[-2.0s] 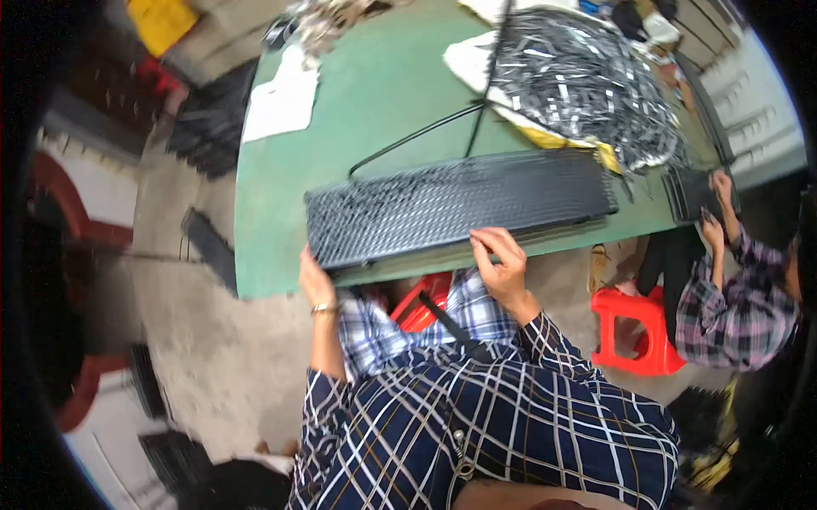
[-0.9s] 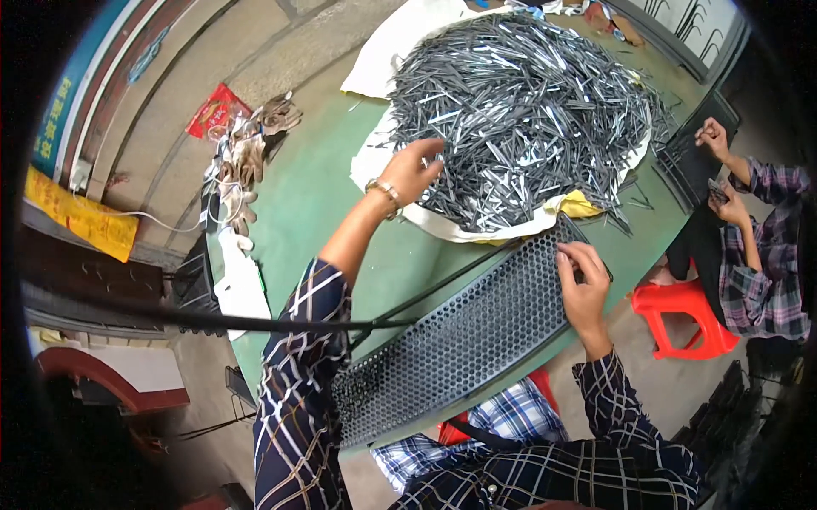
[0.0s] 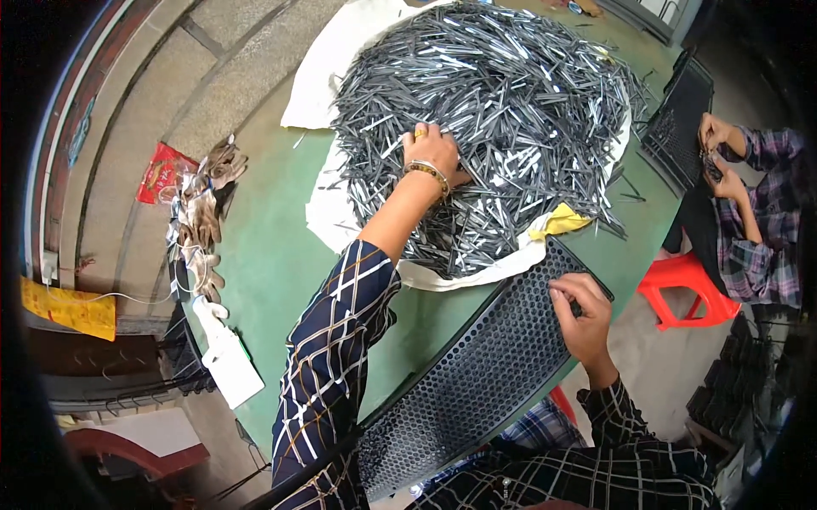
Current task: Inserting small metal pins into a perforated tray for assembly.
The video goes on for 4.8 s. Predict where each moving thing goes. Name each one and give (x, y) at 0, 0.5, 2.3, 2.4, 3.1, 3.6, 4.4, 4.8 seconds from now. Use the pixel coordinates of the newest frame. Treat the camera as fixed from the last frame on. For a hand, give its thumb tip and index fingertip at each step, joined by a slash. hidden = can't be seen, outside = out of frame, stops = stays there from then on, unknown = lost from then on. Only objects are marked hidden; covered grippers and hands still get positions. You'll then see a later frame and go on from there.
bunch of silver metal pins: hidden (448, 133) (418, 106) (408, 104) (290, 179) (317, 199) (325, 211) (327, 212)
left hand: (467, 177)/(442, 145) (470, 174)/(450, 143) (435, 125)/(430, 129) (428, 116)/(430, 125) (315, 170)/(309, 175) (336, 192)/(325, 193) (299, 199)/(316, 194) (327, 196)/(327, 192)

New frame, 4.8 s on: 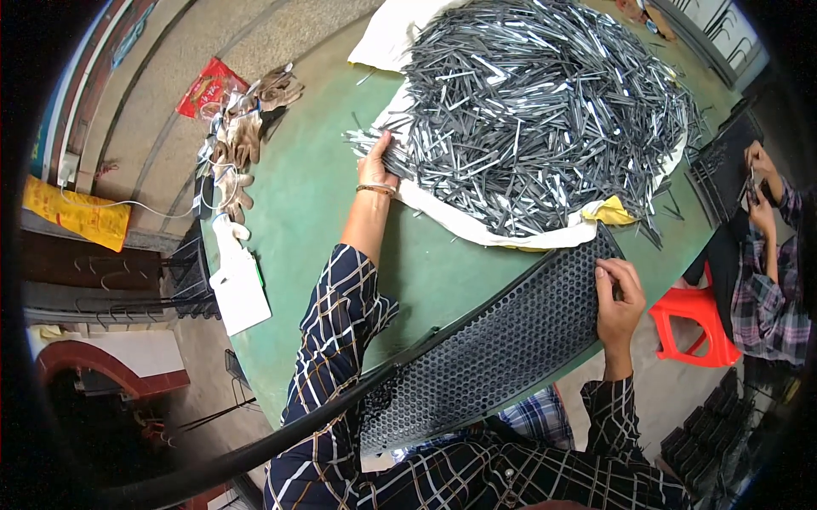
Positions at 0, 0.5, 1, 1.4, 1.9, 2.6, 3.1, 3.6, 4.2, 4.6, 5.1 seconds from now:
bunch of silver metal pins: (382, 150) (402, 133) (379, 140) (407, 133) (309, 179) (344, 462) (439, 473) (434, 472) (437, 472) (426, 469) (428, 465)
left hand: (387, 134)/(386, 131) (421, 133)/(403, 125) (384, 127)/(389, 129) (417, 108)/(423, 112) (326, 160)/(329, 167) (351, 458)/(359, 449) (425, 465)/(441, 456) (379, 452)/(441, 450) (389, 457)/(432, 442) (440, 472)/(448, 460) (447, 472)/(447, 459)
right hand: (602, 271)/(602, 264) (603, 271)/(602, 265) (604, 272)/(603, 264) (603, 272)/(601, 264) (601, 267)/(599, 260) (347, 442)/(337, 404) (410, 453)/(400, 436) (406, 457)/(397, 438) (413, 471)/(395, 446) (403, 452)/(394, 443) (407, 447)/(403, 441)

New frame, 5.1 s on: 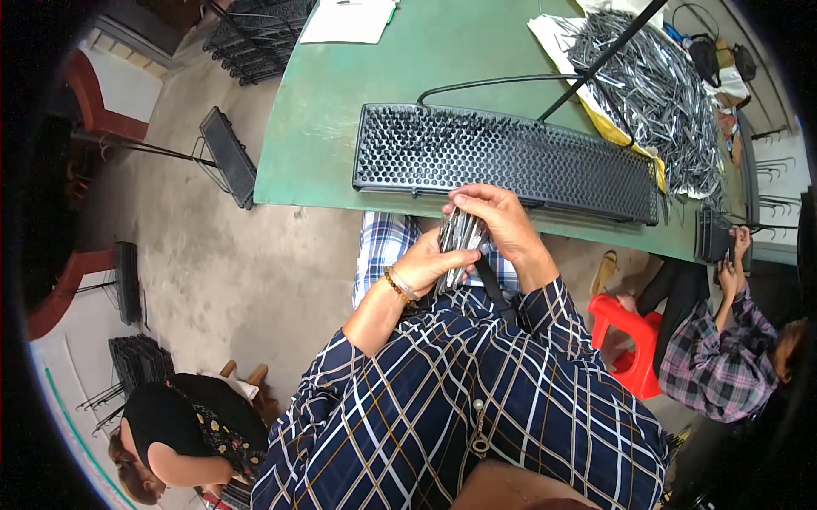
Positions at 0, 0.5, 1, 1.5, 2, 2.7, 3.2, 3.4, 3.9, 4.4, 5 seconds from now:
bunch of silver metal pins: (457, 237) (459, 216) (444, 208) (440, 211) (443, 213) (439, 217) stops
left hand: (477, 252)/(477, 242) (475, 239)/(480, 223) (460, 216)/(464, 213) (459, 217)/(463, 214) (463, 224)/(464, 217) (458, 223)/(460, 217) (458, 224)/(460, 220) (458, 226)/(462, 222) (457, 224)/(458, 215) (459, 223)/(460, 219) (459, 231)/(461, 218)
right hand: (461, 197)/(452, 195) (471, 167)/(464, 167) (482, 132)/(482, 123) (478, 133)/(480, 124) (470, 141)/(473, 133) (481, 128)/(479, 126) (472, 134)/(471, 126) (465, 135)/(466, 128) (466, 136)/(467, 130) (456, 146)/(458, 140) (445, 172)/(443, 175)

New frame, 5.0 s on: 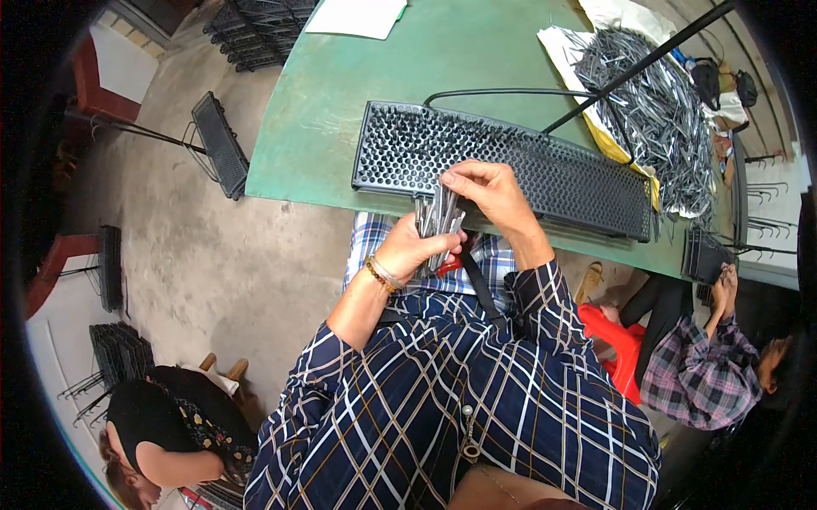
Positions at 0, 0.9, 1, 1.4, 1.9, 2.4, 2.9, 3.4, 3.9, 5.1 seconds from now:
bunch of silver metal pins: (438, 224) (422, 224) (421, 224) (417, 224) (418, 223) (421, 224) (423, 224) (424, 224) (422, 225) (392, 229)
silver metal pin: (442, 198) (430, 143) (428, 145) hidden hidden hidden hidden hidden hidden hidden
left hand: (456, 238)/(458, 224) (440, 232)/(443, 212) (437, 233)/(440, 216) (436, 232)/(438, 216) (435, 230)/(438, 213) (438, 232)/(441, 213) (439, 231)/(442, 214) (440, 231)/(442, 216) (440, 230)/(443, 218) (416, 228)/(418, 216)
right hand: (446, 177)/(443, 180) (442, 131)/(442, 130) (433, 140)/(436, 136) (437, 141)/(439, 136) (440, 145)/(442, 140) (439, 146)/(439, 140) (440, 146)/(441, 139) (435, 157)/(436, 150) (435, 155)/(437, 149) (410, 205)/(413, 209)

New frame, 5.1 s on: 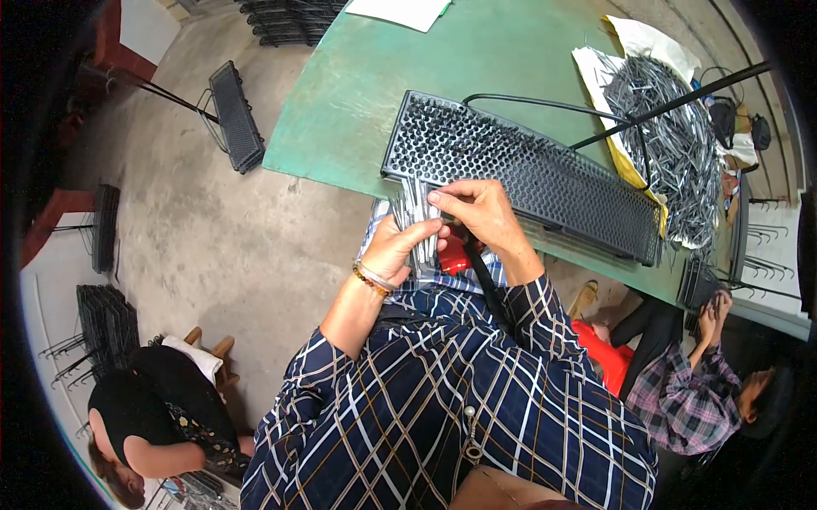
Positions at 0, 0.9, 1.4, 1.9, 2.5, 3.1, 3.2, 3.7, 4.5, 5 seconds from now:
left hand: (442, 222)/(445, 210) (442, 223)/(443, 209) (442, 220)/(445, 212) (443, 218)/(444, 206) (435, 214)/(433, 201) (435, 212)/(434, 198) (440, 207)/(438, 193) (426, 212)/(425, 202) (442, 221)/(438, 215) (438, 216)/(435, 209)
right hand: (440, 197)/(440, 202) (440, 149)/(441, 137) (441, 178)/(442, 186) (462, 133)/(462, 127) (448, 149)/(452, 140) (440, 189)/(440, 185) (456, 181)/(455, 176) (447, 147)/(451, 136) (451, 151)/(455, 143) (445, 156)/(449, 149)

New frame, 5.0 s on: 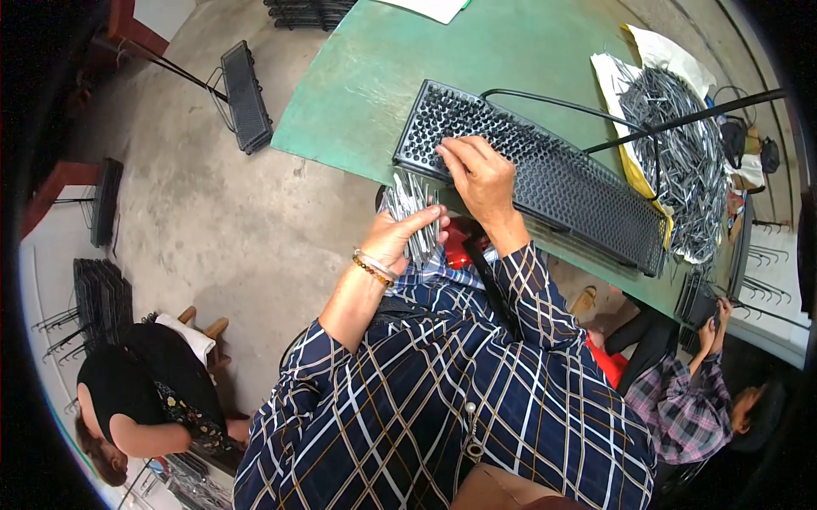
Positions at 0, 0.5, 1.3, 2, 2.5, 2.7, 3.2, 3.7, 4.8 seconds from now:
right hand: (446, 150)/(450, 143) (436, 185)/(433, 187) (425, 143)/(426, 132) (426, 189)/(423, 186) (448, 140)/(448, 129) (446, 141)/(447, 133) (433, 157)/(436, 146) (443, 162)/(442, 158) (442, 159)/(447, 153)

